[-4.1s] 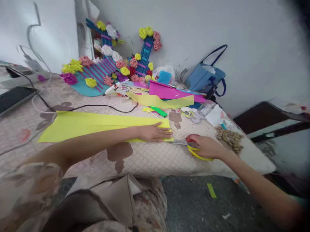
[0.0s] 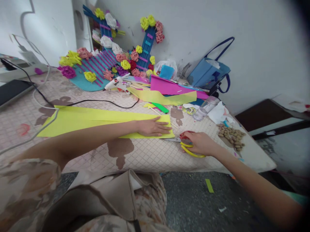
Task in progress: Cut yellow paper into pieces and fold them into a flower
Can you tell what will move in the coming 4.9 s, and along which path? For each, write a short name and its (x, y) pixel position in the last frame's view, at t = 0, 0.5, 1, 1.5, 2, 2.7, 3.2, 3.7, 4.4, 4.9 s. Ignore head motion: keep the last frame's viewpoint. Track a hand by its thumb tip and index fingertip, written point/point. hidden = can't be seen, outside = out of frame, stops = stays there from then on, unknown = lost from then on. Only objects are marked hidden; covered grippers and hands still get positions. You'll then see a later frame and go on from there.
yellow-handled scissors: (183, 142) (182, 141) (180, 140) (177, 139) (177, 139) (174, 139) (171, 139) (170, 139) (167, 139) (166, 140)
right hand: (184, 148)/(183, 139) (182, 147)/(182, 138) (180, 145)/(180, 137) (176, 145)/(177, 136) (178, 144)/(178, 136) (175, 144)/(174, 136) (170, 146)/(171, 136) (170, 145)/(172, 137) (166, 146)/(168, 136) (165, 148)/(167, 136)

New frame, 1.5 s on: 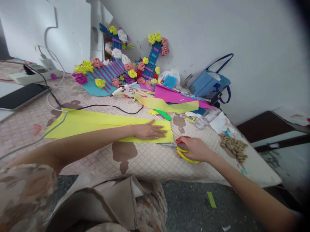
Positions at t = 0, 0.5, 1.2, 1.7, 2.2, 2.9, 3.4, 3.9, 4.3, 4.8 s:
yellow-handled scissors: (179, 147) (179, 146) (176, 146) (173, 146) (172, 146) (169, 146) (168, 147) (164, 145) stops
left hand: (158, 139)/(167, 138) (157, 139)/(168, 138) (158, 139)/(168, 138) (158, 139)/(169, 137) (158, 139)/(169, 137) (160, 138)/(169, 137) (148, 133)/(158, 131) (142, 135)/(152, 133) stops
right hand: (179, 152)/(179, 143) (180, 152)/(180, 143) (177, 152)/(177, 143) (173, 153)/(174, 143) (173, 153)/(175, 144) (168, 153)/(170, 143) (168, 155)/(169, 143) (163, 153)/(165, 142) stops

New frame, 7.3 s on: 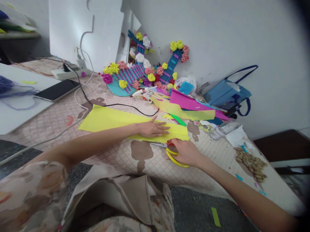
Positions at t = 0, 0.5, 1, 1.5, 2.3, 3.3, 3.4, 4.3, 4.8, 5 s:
large yellow paper sheet: (136, 123) (136, 122) (136, 122) (141, 124) hidden (146, 127) stops
left hand: (161, 136)/(170, 134) (150, 135)/(159, 134) (150, 135)/(159, 133) (157, 136)/(164, 134) unknown

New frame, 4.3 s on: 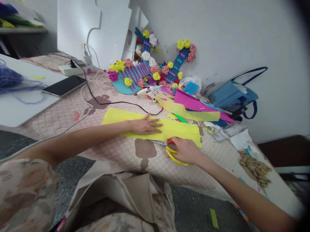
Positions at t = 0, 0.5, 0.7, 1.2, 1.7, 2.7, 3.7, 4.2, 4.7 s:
yellow-handled scissors: (168, 146) (169, 147) (167, 146) (164, 147) (165, 146) (161, 145) (159, 144) (157, 144) (152, 143)
right hand: (167, 152)/(170, 143) (169, 153)/(172, 144) (166, 152)/(170, 143) (164, 152)/(167, 144) (164, 152)/(168, 143) (161, 151)/(163, 141) (158, 151)/(162, 141) (156, 151)/(160, 142) (153, 151)/(157, 142)

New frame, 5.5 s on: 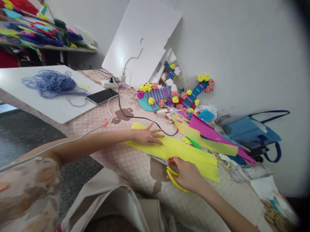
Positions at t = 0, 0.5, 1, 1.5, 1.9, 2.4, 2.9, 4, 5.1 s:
yellow-handled scissors: (169, 166) (164, 163) (163, 163) (168, 163) (169, 165) (167, 164) (167, 164) (163, 161) (159, 160)
large yellow paper sheet: (170, 148) (170, 148) (172, 148) (176, 150) stops
right hand: (167, 175)/(172, 165) (163, 173)/(167, 162) (163, 174)/(166, 163) (169, 174)/(170, 162) (169, 174)/(171, 163) (166, 173)/(171, 164) (166, 174)/(170, 163) (164, 171)/(166, 161) (159, 169)/(164, 160)

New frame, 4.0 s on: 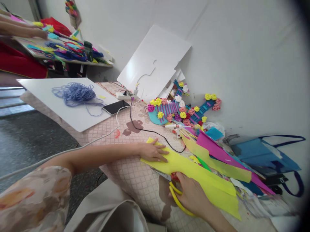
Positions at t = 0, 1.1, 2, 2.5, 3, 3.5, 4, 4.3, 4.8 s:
yellow-handled scissors: (171, 180) (167, 179) (164, 177) (161, 175) (160, 174) (168, 187) (209, 178) (206, 180) (211, 180)
large yellow paper sheet: (186, 169) (186, 169) (186, 169) (186, 168) (186, 168) (184, 169) (173, 170) stops
left hand: (160, 162)/(169, 164) (160, 161)/(169, 163) (160, 161)/(169, 164) (161, 162)/(169, 163) (160, 162)/(169, 164) (161, 162)/(170, 161) (161, 161)/(163, 156) (163, 160)/(162, 158) (168, 154)/(165, 153)
right hand: (173, 193)/(174, 181) (167, 190)/(172, 179) (163, 187)/(169, 178) (161, 183)/(166, 175) (159, 182)/(165, 174) (169, 195)/(173, 185) (209, 183)/(208, 175) (208, 185)/(206, 179) (216, 187)/(212, 178)

